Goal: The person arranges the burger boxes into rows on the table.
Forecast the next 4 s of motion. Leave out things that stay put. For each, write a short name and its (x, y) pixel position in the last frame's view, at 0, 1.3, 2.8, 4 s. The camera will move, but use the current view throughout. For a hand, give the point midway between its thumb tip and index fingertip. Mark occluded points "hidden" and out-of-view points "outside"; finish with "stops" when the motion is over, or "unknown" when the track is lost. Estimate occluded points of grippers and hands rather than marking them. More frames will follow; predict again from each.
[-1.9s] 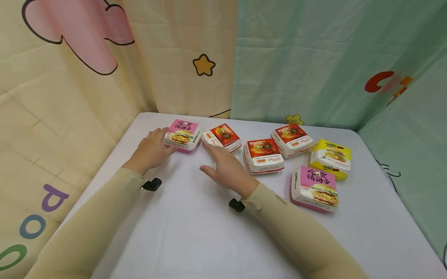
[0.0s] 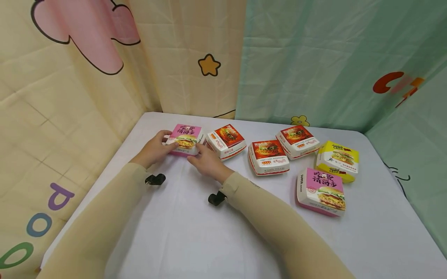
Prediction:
pink burger box: (186, 139) (182, 147) (190, 168) (194, 172)
left hand: (173, 138) (171, 146) (180, 164) (185, 167)
right hand: (190, 150) (191, 152) (201, 167) (204, 170)

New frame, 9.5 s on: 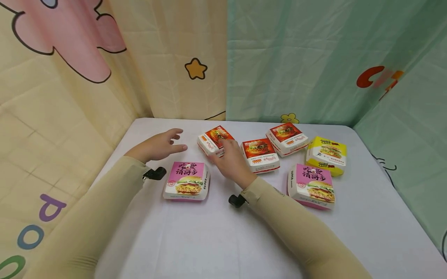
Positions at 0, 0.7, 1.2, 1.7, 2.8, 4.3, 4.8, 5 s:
red and white burger box: (217, 143) (215, 142) (213, 141) (209, 142) (197, 143) (192, 144) stops
left hand: (183, 140) (199, 138) (202, 139) (198, 139) (183, 141) (180, 143) stops
right hand: (212, 148) (215, 146) (214, 147) (213, 147) (202, 144) stops

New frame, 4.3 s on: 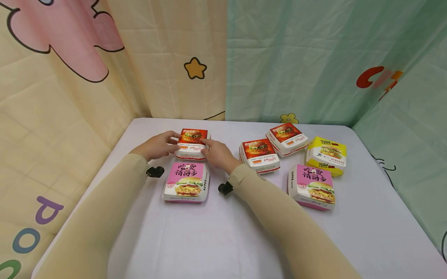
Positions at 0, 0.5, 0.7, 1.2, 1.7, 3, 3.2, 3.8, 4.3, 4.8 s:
left hand: (179, 143) (179, 144) (179, 144) (179, 144) (179, 144) (178, 143) (176, 140) (184, 128) (200, 124) (223, 131)
right hand: (199, 144) (199, 144) (199, 145) (199, 145) (199, 145) (199, 143) (200, 142) (202, 142) (212, 134) (241, 131)

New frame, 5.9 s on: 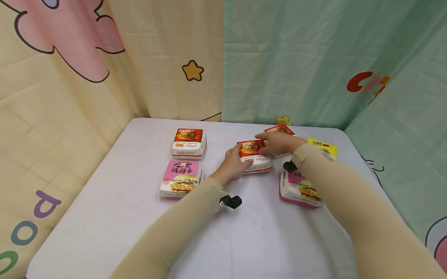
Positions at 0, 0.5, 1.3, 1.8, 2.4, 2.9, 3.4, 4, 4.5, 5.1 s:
red and white burger box: (254, 156) (253, 156) (253, 157) (253, 157) (251, 156) (243, 152) (238, 150) (234, 147) (232, 147) (230, 146)
left hand: (246, 152) (244, 152) (245, 153) (244, 153) (242, 151) (233, 146) (228, 145) (222, 143) (220, 143) (218, 143)
right hand: (256, 145) (255, 147) (255, 149) (255, 149) (253, 147) (248, 148) (243, 148) (239, 147) stops

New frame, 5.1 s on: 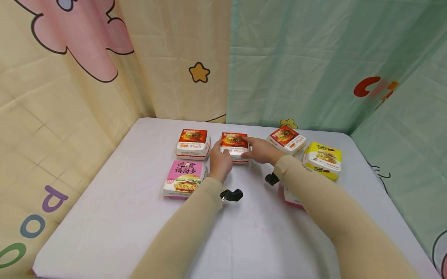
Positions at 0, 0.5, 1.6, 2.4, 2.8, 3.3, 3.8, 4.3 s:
left hand: (222, 144) (221, 144) (221, 143) (221, 144) (221, 143) (225, 139) (251, 141) (280, 160)
right hand: (241, 148) (240, 148) (241, 147) (242, 148) (242, 147) (248, 143) (267, 138) (287, 153)

